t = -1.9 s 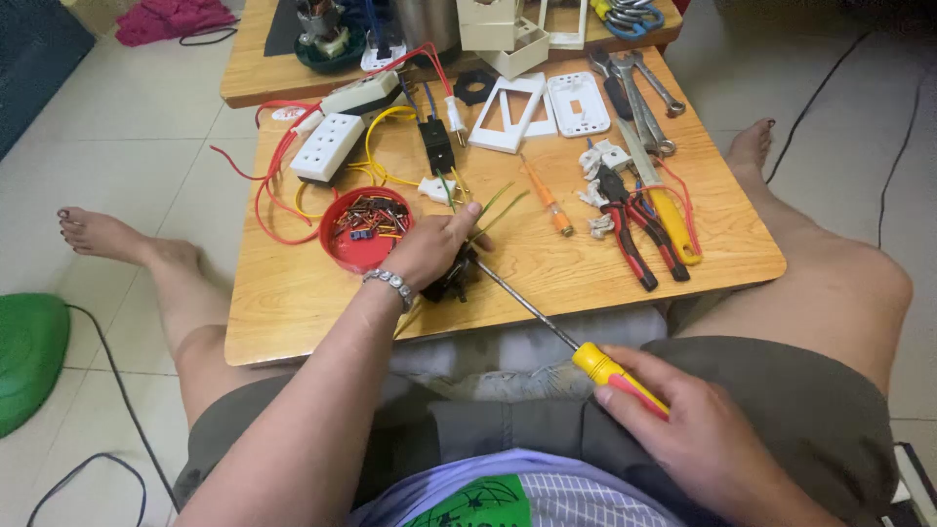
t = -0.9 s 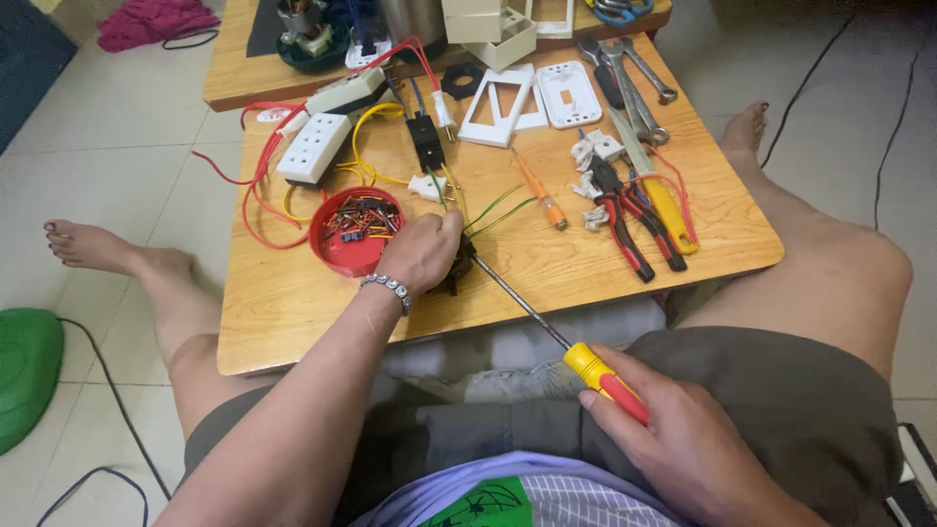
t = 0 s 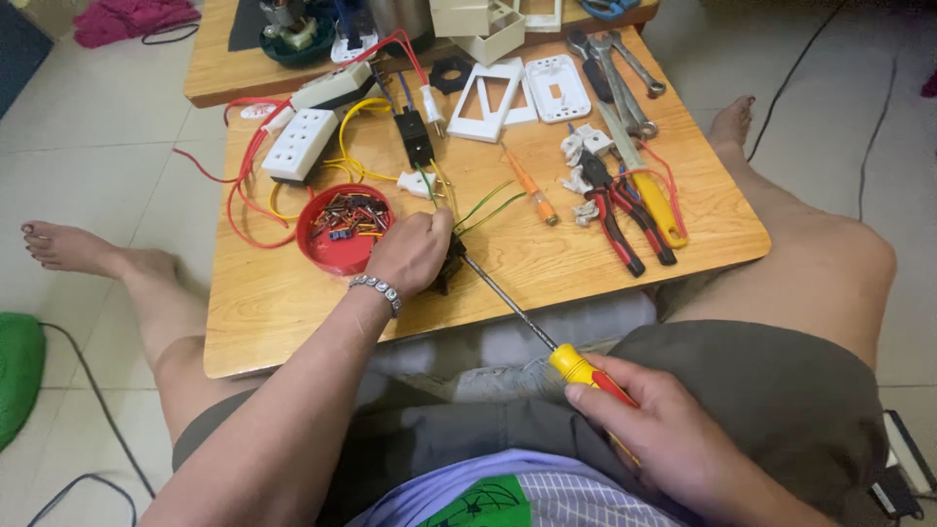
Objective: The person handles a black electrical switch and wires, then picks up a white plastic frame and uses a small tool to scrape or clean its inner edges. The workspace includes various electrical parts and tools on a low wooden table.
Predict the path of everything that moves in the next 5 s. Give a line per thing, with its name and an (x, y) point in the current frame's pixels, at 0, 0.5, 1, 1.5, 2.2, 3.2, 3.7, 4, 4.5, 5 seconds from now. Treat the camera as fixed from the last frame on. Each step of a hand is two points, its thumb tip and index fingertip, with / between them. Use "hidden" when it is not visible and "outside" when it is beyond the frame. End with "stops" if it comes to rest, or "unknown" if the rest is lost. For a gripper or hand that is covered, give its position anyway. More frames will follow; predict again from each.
black switch with yellow and green wires: (447, 262) (449, 258) (446, 249) (473, 258) (471, 282) (522, 221) (525, 227) (533, 210) (500, 207) (451, 202)
yellow and red screwdriver: (565, 359) (597, 334) (617, 240) (556, 203) (570, 219) stops
left hand: (438, 220)/(431, 242) (456, 192)/(439, 249) (428, 176)/(471, 218) (465, 177)/(507, 231) (495, 200)/(522, 265) (462, 254)/(463, 242) (459, 250)/(472, 235) (433, 196)/(436, 176) (482, 180)/(471, 182) (430, 170)/(424, 173)
right hand: (571, 389)/(556, 361) (617, 374)/(597, 343) (625, 275)/(637, 238) (548, 200)/(544, 209) (500, 224)/(492, 240) (557, 192)/(549, 209) (556, 196)/(552, 214) (566, 188)/(560, 202) (535, 210)/(520, 222) (567, 178)/(531, 194)

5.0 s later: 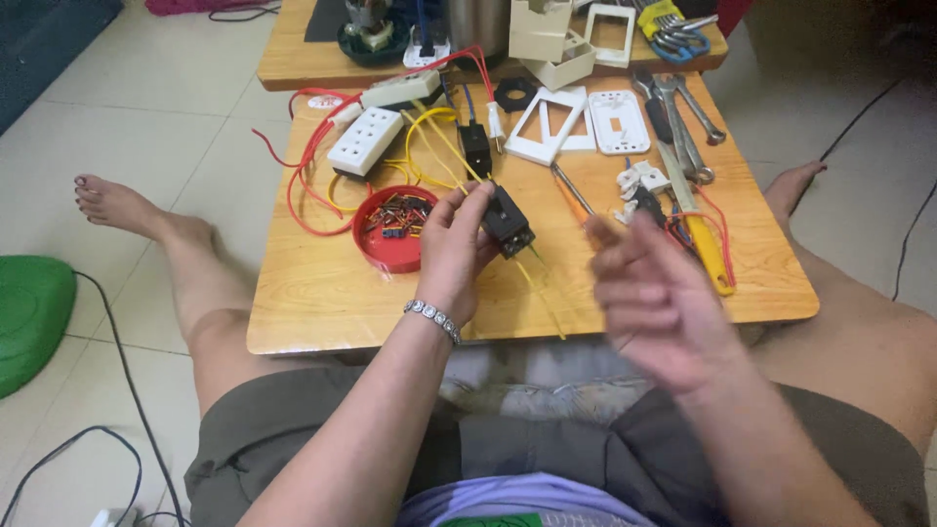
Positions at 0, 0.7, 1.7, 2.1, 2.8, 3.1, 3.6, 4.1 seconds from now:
black switch with yellow and green wires: (505, 220) (521, 241) (516, 237) (516, 237) (530, 233) stops
left hand: (493, 186)/(482, 187) (511, 207)/(506, 207) (489, 191)/(498, 199) (486, 183)/(503, 192) (528, 242)/(525, 216) stops
right hand: (636, 216)/(596, 225) (521, 288)/(521, 292) (523, 285)/(521, 286) (520, 281)/(518, 283) (520, 278)/(522, 282) (519, 275)/(522, 277) (518, 277)/(518, 278) (517, 294)/(516, 285)

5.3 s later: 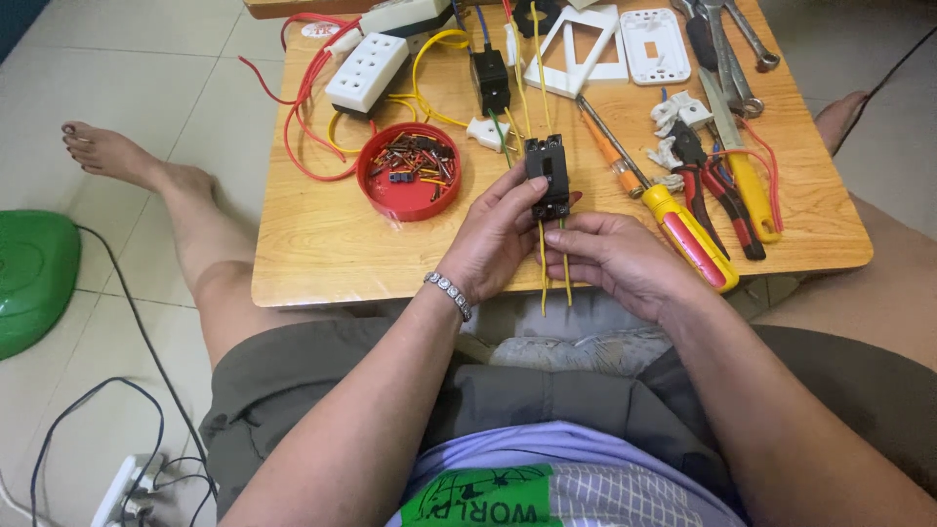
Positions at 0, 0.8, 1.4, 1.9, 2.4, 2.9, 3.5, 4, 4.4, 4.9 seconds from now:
black switch with yellow and green wires: (548, 177) (545, 176) (510, 149) (471, 124) (408, 84) (448, 77) (437, 86) stops
left hand: (552, 182)/(548, 150) (552, 178)/(547, 148) (486, 153)/(512, 154) (509, 141)/(492, 140) (445, 111)/(388, 85) (484, 89)/(454, 68) (525, 173)/(523, 164) (519, 171)/(516, 166) (521, 178)/(517, 176) (520, 171)/(517, 176)
right hand: (546, 236)/(541, 233) (545, 233)/(541, 231) (570, 192)/(543, 220) (550, 237)/(567, 237) (558, 232)/(572, 232) (568, 223)/(570, 233) (535, 246)/(532, 174) (533, 249)/(523, 175) stops

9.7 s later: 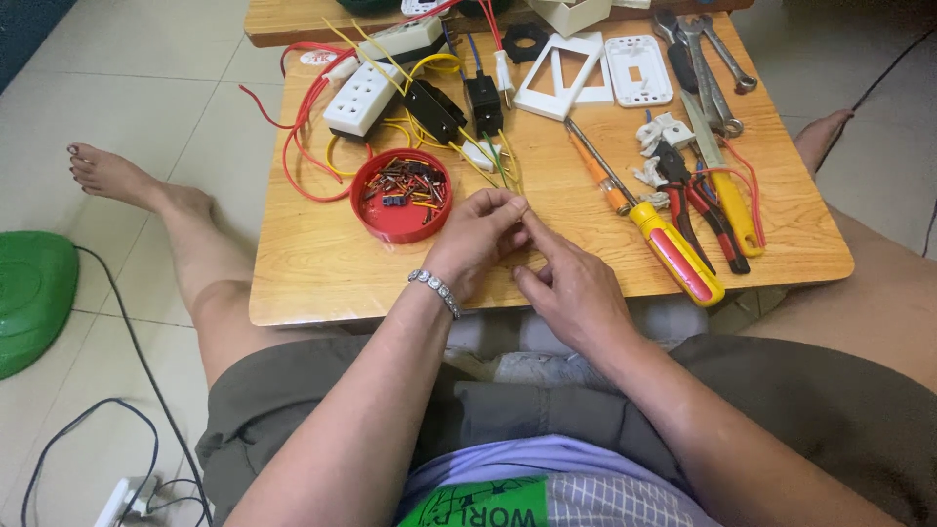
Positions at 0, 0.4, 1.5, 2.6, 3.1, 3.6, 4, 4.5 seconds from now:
left hand: (524, 199)/(521, 201) (518, 204)/(515, 205) (520, 200)/(519, 202) (514, 187)/(519, 191) (533, 206)/(534, 208) (531, 211)/(540, 215) (527, 192)/(539, 196) (551, 194)/(554, 215)
right hand: (526, 276)/(526, 208) (518, 276)/(511, 208) (520, 278)/(523, 208) (522, 273)/(521, 199) (542, 239)/(532, 213) (546, 224)/(535, 210) (541, 190)/(525, 178) (585, 105)/(603, 132)

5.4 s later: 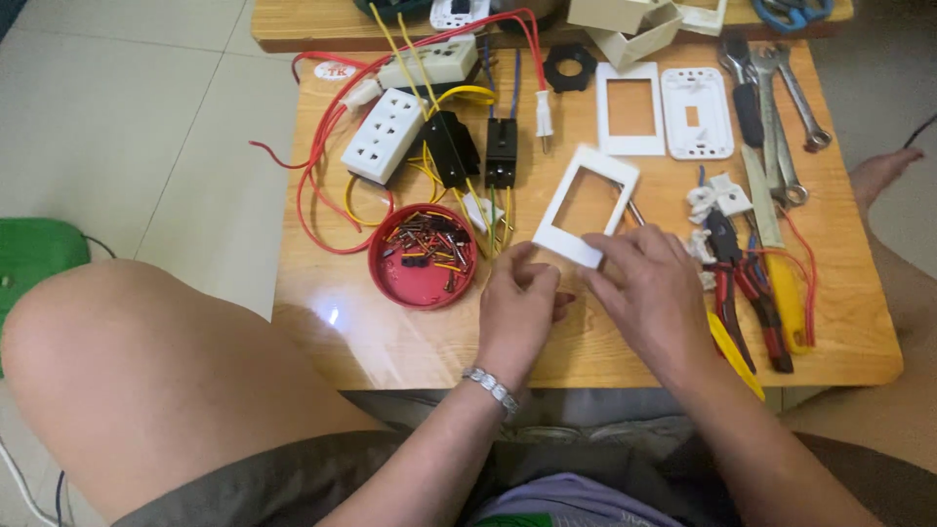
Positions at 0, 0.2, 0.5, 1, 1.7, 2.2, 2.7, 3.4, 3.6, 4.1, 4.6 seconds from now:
yellow and red screwdriver: (681, 278) (681, 278) (680, 300) (722, 278) (830, 241) (837, 247) stops
white plastic frame: (586, 205) (593, 212) (597, 215) (588, 219) (592, 231) (598, 232) (590, 234) (610, 239) stops
small crumpled white wipe: (701, 201) (701, 201) (701, 201) (701, 201) (701, 201) (707, 199) (633, 247) (636, 197) (622, 199) hidden hidden
left hand: (556, 271)/(533, 247) (576, 281)/(523, 228) (611, 286)/(574, 208) (591, 286)/(561, 210) (591, 300)/(568, 236) (590, 294)/(565, 230) (575, 294)/(564, 224) (595, 292)/(548, 231) (593, 295)/(548, 234) (595, 294)/(548, 235) (580, 297)/(546, 207)
right hand: (585, 272)/(587, 240) (617, 282)/(636, 236) (653, 300)/(681, 273) (699, 271)/(716, 253) (809, 208)/(836, 189) (711, 210)/(718, 193) (628, 256)/(631, 243) (640, 196)/(642, 185) (623, 198)/(629, 193) (572, 221)/(576, 222) (560, 263)/(563, 261)

